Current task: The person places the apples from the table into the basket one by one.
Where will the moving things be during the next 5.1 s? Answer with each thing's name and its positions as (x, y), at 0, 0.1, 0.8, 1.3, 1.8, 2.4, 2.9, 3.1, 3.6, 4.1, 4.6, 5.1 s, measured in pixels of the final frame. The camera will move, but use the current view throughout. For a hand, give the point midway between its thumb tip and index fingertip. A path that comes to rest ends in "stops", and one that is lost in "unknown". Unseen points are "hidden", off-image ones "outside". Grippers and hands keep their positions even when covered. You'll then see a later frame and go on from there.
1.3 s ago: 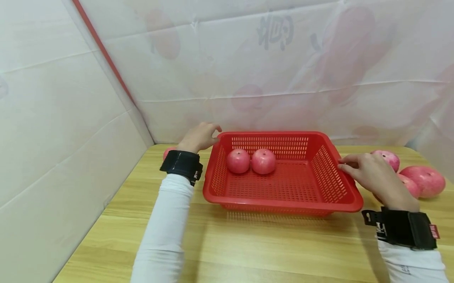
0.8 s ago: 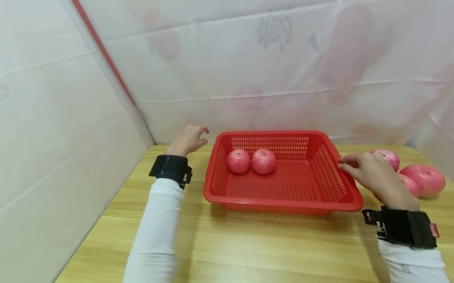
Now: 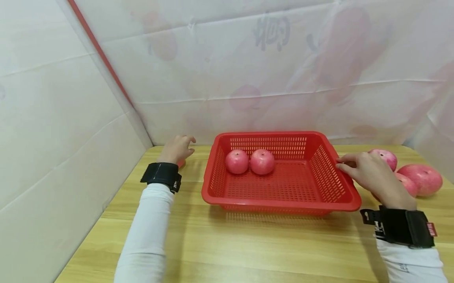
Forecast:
pink-red apple: (177, 160) (177, 160) (175, 160) (174, 160) (176, 160) (176, 161) (178, 159) (179, 156) (184, 149) (188, 142) (194, 138) (201, 134)
left hand: (195, 146) (194, 147) (184, 151) (181, 154) (181, 156) (184, 160) (186, 157) (188, 154) (192, 147) (197, 141) (203, 136) (210, 133)

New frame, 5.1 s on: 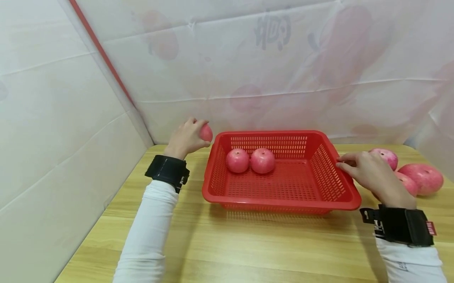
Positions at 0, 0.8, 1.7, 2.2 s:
pink-red apple: (201, 134) (215, 131) (228, 130) (238, 131)
left hand: (210, 132) (225, 130) (239, 129) (249, 130)

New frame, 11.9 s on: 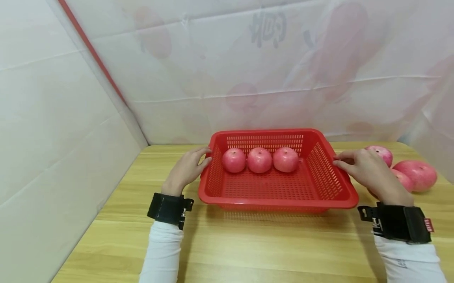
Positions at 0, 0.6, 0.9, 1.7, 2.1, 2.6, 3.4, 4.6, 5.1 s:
pink-red apple: (398, 182) (398, 182) (398, 182) (398, 182) (398, 182) (398, 182) (384, 185) (383, 176) (384, 172)
right hand: (340, 162) (339, 163) (340, 163) (349, 155) (387, 156) (389, 170) (383, 179) (382, 168) (384, 162)

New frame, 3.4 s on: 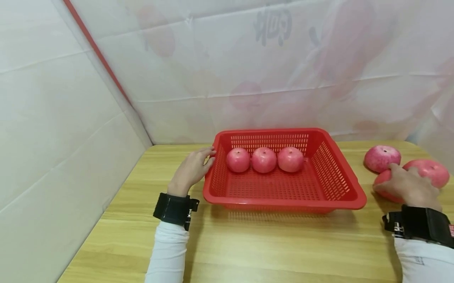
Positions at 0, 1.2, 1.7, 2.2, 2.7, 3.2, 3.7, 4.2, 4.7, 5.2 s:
pink-red apple: (394, 186) (392, 177) (394, 172) (394, 168) (395, 157) (387, 152) (378, 148) (368, 152) (361, 152) (354, 149)
right hand: (391, 179) (390, 168) (393, 162) (388, 157) (390, 150) (380, 145) (367, 143) (356, 148) (350, 150) (342, 146)

